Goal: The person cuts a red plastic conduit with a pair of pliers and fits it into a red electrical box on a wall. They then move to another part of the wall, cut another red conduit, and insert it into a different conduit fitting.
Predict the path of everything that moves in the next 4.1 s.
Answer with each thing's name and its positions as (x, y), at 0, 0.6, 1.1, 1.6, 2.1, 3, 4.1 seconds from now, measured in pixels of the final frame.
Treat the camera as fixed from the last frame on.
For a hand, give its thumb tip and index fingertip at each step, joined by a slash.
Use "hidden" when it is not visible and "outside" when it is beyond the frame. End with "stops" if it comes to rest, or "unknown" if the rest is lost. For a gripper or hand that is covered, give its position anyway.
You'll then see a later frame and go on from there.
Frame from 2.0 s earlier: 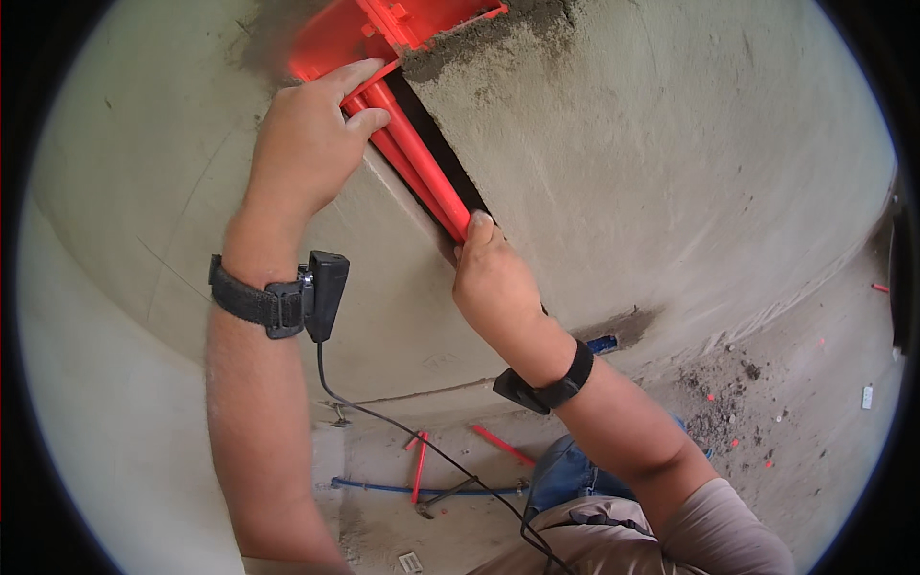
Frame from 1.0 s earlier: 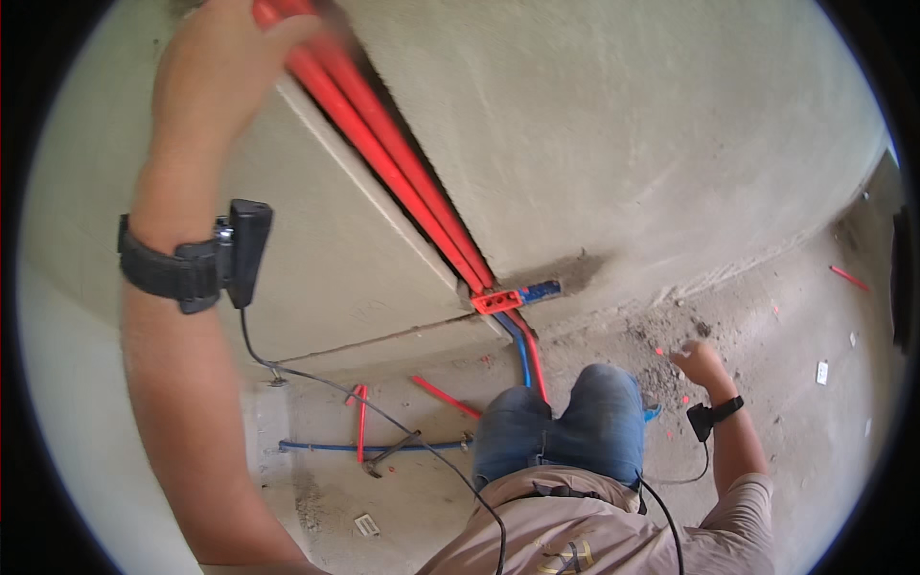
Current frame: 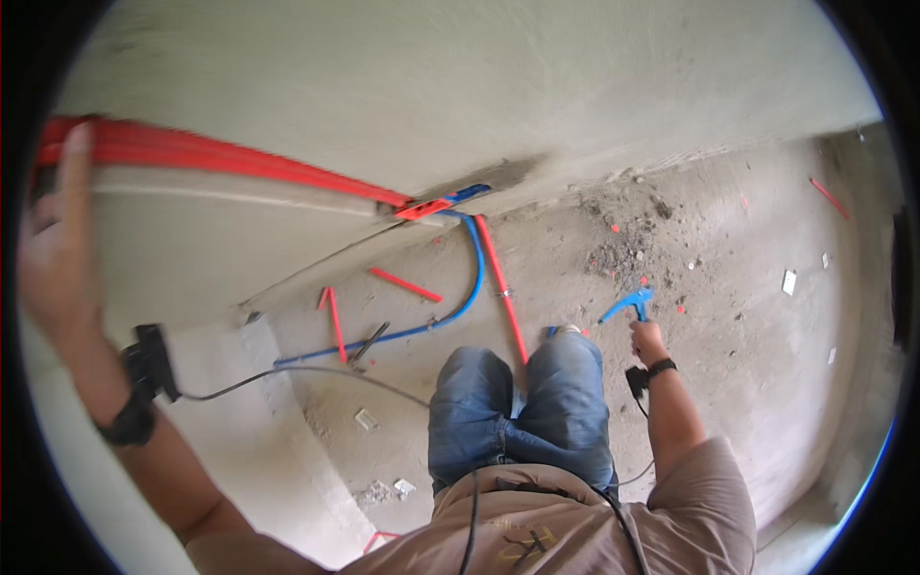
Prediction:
blue pipe cutter: (634, 302) (736, 490) (831, 450) hidden hidden (871, 243) hidden
right hand: (632, 327)/(634, 330) (733, 520)/(729, 525) (836, 471)/(828, 477) unknown

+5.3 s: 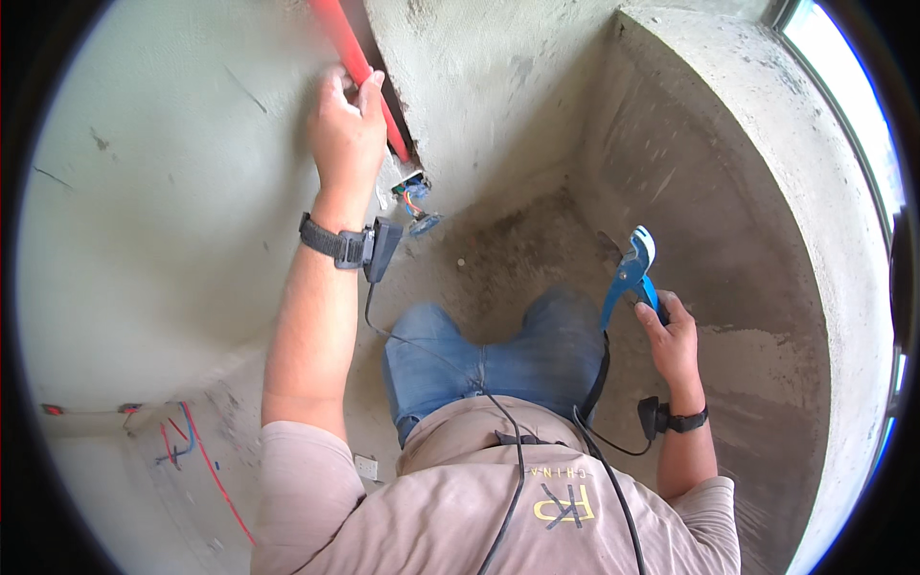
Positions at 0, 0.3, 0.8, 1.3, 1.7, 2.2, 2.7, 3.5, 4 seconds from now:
blue pipe cutter: (632, 275) (635, 280) (628, 285) (610, 296) (618, 295) (645, 297) (654, 183) (452, 12) (435, 31)
red plastic conduit: (362, 75) (388, 105) (384, 92) (361, 14) (377, 3) (384, 2) outside (406, 39) (402, 48)
left hand: (376, 74)/(360, 77) (391, 66)/(359, 64) (394, 68)/(363, 61) (375, 20)/(344, 6) (387, 16)/outside (387, 11)/outside (395, 13)/outside (417, 33)/(400, 23) (414, 27)/(397, 22)
right hand: (643, 304)/(649, 300) (644, 309)/(652, 304) (637, 316)/(648, 308) (618, 311)/(632, 306) (597, 325)/(632, 306) (636, 324)/(644, 325) (648, 266)/(660, 194) (510, 83)/outside (527, 73)/(501, 7)

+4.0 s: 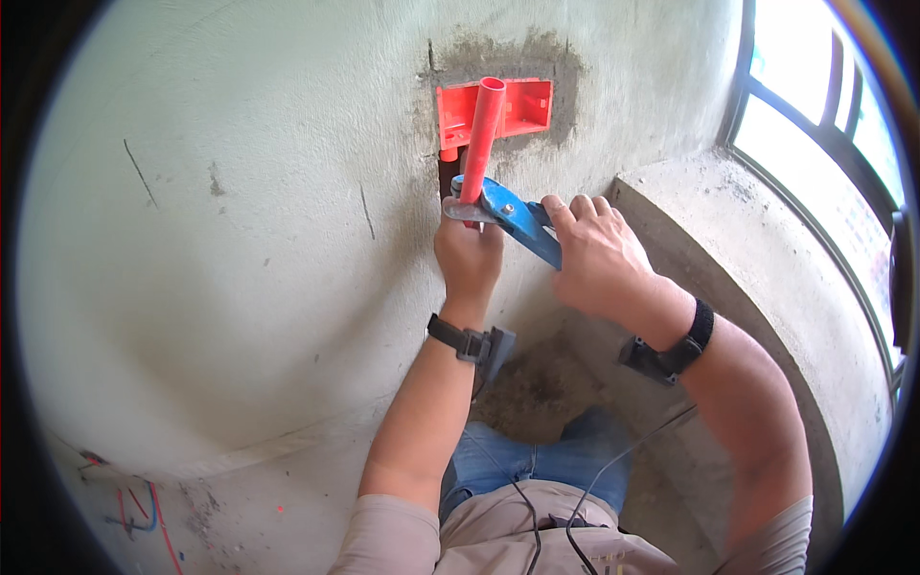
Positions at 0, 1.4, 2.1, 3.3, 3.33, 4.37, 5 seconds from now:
blue pipe cutter: (515, 218) (570, 288) (524, 208) (500, 358) (497, 358) (471, 348) (468, 353)
red plastic conduit: (469, 218) (457, 244) (469, 247) (262, 267) (263, 267) (261, 262) (261, 272)
left hand: (487, 206)/(474, 199) (470, 219)/(449, 212) (476, 227)/(467, 215) (240, 198)/(245, 205) (241, 197)/(245, 204) (248, 204)/(252, 202) (235, 215)/(239, 217)
right hand: (574, 255)/(558, 206) (573, 336)/(589, 303) (569, 255)/(570, 219) (511, 396)/(521, 367) (509, 396)/(517, 366) (475, 384)/(472, 354) (468, 388)/(464, 362)

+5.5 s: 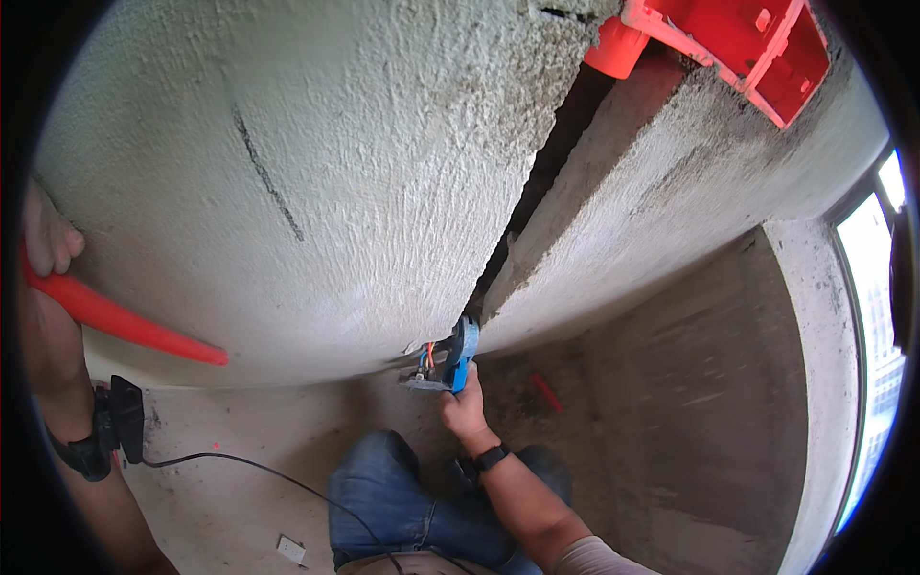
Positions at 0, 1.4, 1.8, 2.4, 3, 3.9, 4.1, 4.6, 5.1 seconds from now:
blue pipe cutter: (461, 354) (457, 351) (454, 346) (524, 419) (621, 482) (615, 468) (572, 446) (472, 377) (480, 382)
red plastic conduit: (98, 312) (100, 309) (100, 311) (97, 289) (423, 319) (390, 358) (380, 417) (375, 459) (405, 473)
right hand: (445, 388)/(451, 363) (469, 393)/(469, 350) (462, 383)/(463, 347) (517, 468)/(520, 443) (599, 510)/(599, 499) (600, 500)/(599, 482) (565, 484)/(552, 474) (474, 408)/(458, 416) (497, 402)/(464, 413)

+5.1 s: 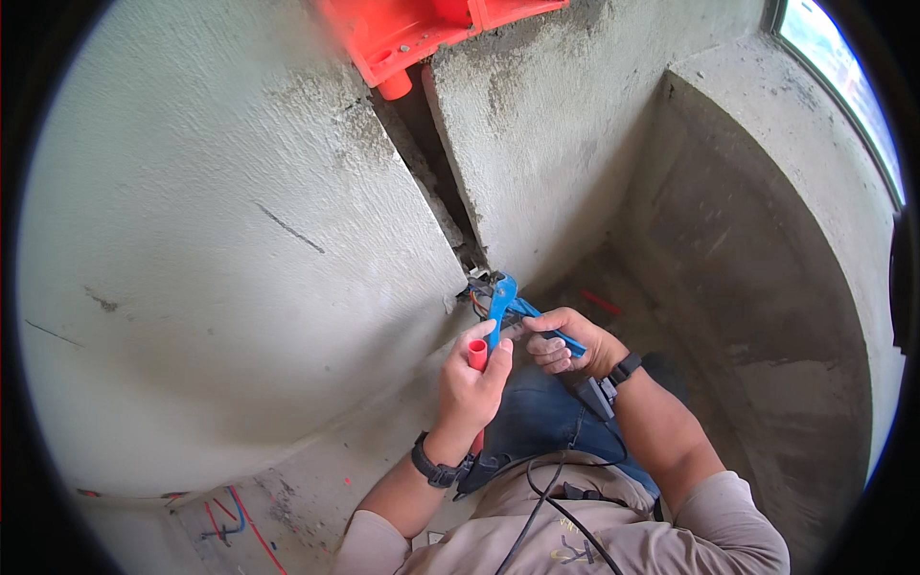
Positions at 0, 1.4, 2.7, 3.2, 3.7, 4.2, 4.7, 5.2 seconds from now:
blue pipe cutter: (506, 308) (489, 302) (509, 309) (640, 309) (664, 319) (523, 298) (515, 289) (511, 287)
red plastic conduit: (476, 400) (444, 373) (425, 380) (453, 345) (447, 346) (257, 333) (258, 332) (450, 384)
left hand: (502, 344)/(492, 326) (431, 330)/(448, 330) (437, 344)/(444, 334) (503, 291)/(475, 266) (484, 311)/(482, 298) (271, 291)/(269, 336) (276, 294)/(273, 335) (499, 332)/(487, 323)
right hand: (530, 319)/(508, 338) (497, 318)/(493, 330) (492, 337)/(496, 337) (638, 332)/(636, 330) (656, 352)/(661, 345) (538, 335)/(542, 319) (522, 323)/(522, 310) (517, 325)/(518, 311)

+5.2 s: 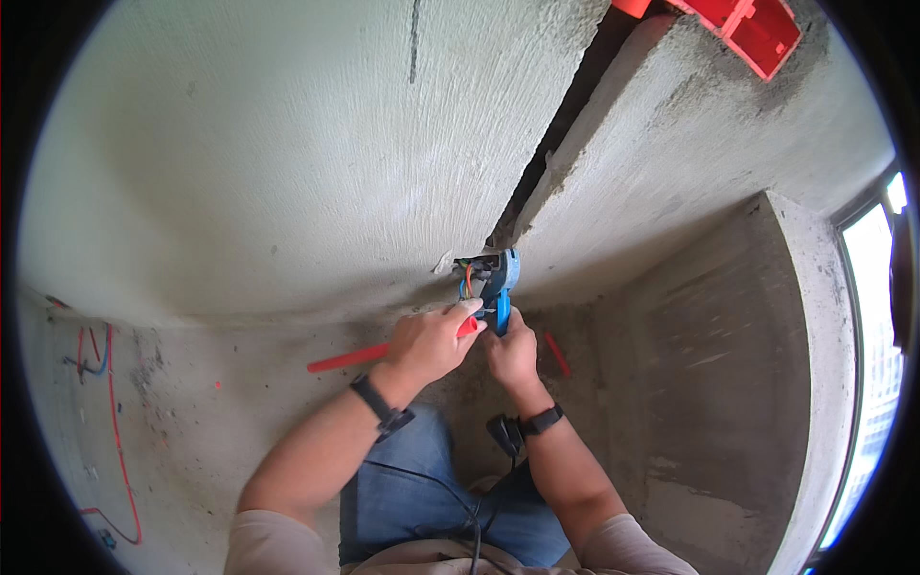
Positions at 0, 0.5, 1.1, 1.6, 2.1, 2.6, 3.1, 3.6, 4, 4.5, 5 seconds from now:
blue pipe cutter: (503, 287) (498, 286) (492, 288) (494, 291) (494, 290) (494, 294) (493, 285) (491, 284) (503, 295) (514, 312) (493, 279)
red plastic conduit: (395, 348) (378, 315) (385, 324) (386, 315) (390, 320) (387, 320) (388, 324) (386, 324) (391, 330) (413, 363) (389, 291)
left hand: (480, 323)/(471, 307) (449, 319)/(431, 312) (454, 322)/(439, 309) (451, 323)/(439, 308) (455, 322)/(441, 309) (454, 323)/(439, 310) (460, 318)/(441, 307) (457, 318)/(437, 309) (466, 319)/(443, 314) (461, 347)/(459, 337) (440, 286)/(427, 281)
right hand: (488, 327)/(495, 314) (481, 323)/(487, 317) (472, 323)/(487, 305) (471, 320)/(495, 295) (482, 328)/(493, 301) (474, 326)/(488, 301) (470, 313)/(487, 291) (467, 310)/(487, 290) (496, 338)/(509, 310) (517, 342)/(505, 340) (495, 290)/(493, 300)

